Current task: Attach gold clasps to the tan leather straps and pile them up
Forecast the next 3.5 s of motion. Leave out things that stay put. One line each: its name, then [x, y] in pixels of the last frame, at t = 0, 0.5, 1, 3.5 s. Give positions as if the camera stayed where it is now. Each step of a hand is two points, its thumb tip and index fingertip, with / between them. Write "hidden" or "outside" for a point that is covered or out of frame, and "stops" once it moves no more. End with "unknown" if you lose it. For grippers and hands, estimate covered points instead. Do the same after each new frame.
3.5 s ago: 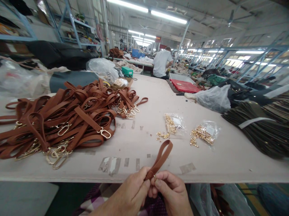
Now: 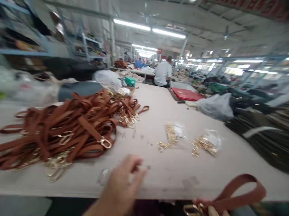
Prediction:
tan leather loop strap with gold clasp: [92, 130] [92, 130] [94, 125] [154, 145]

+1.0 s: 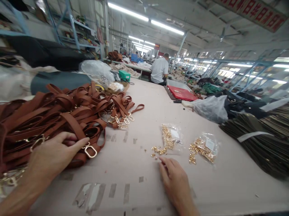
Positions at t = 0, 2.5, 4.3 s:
tan leather loop strap with gold clasp: [77, 129] [151, 156] [167, 174]
left hand: [90, 142]/[78, 144] [149, 178]/[150, 170] [161, 190]/[161, 178]
right hand: [162, 164]/[160, 160] [168, 199]/[165, 195] [200, 164]/[196, 162]

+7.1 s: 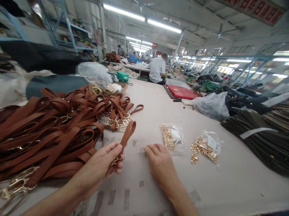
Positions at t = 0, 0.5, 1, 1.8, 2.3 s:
tan leather loop strap with gold clasp: [126, 139] [130, 154] [154, 173] [164, 189] [150, 165]
small gold rivet: hidden [145, 171] [147, 195] hidden hidden
left hand: [127, 146]/[125, 153] [135, 179]/[138, 171] [147, 202]/[159, 190] outside/[159, 213] [141, 192]/[146, 179]
right hand: [149, 155]/[144, 150] [145, 174]/[145, 175] [149, 200]/[150, 200] outside [199, 167]/[194, 161]

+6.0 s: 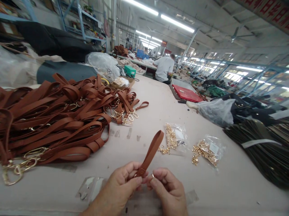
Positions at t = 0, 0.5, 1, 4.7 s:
tan leather loop strap with gold clasp: [150, 154] [163, 171] [170, 178] hidden
tan leather loop strap with gold clasp: [5, 136] [5, 136] hidden [104, 141]
left hand: [148, 178]/[151, 172] [150, 193]/[161, 186] unknown
right hand: [154, 179]/[153, 178] [150, 196]/[149, 196] [159, 197]/[163, 198] [149, 160]/[151, 151]

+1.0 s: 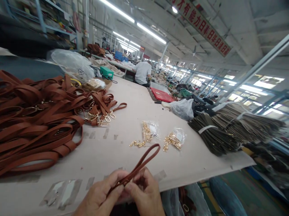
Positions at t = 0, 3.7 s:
right hand: [131, 180]/[135, 180] [126, 155]/[128, 147]

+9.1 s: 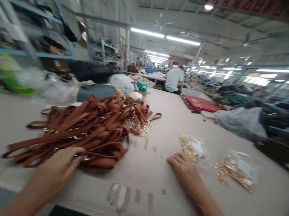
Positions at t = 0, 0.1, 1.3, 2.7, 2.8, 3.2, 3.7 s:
tan leather loop strap with gold clasp: hidden [106, 154] [168, 181] [196, 199] [197, 196] [187, 183] [177, 169]
left hand: [83, 157]/[84, 155] [86, 158]/[88, 156] [173, 213]/outside unknown
right hand: [174, 162]/[168, 162] [173, 162]/[168, 163] [175, 215]/[173, 214] outside outside [230, 187]/[227, 183] [232, 181]/[225, 178]

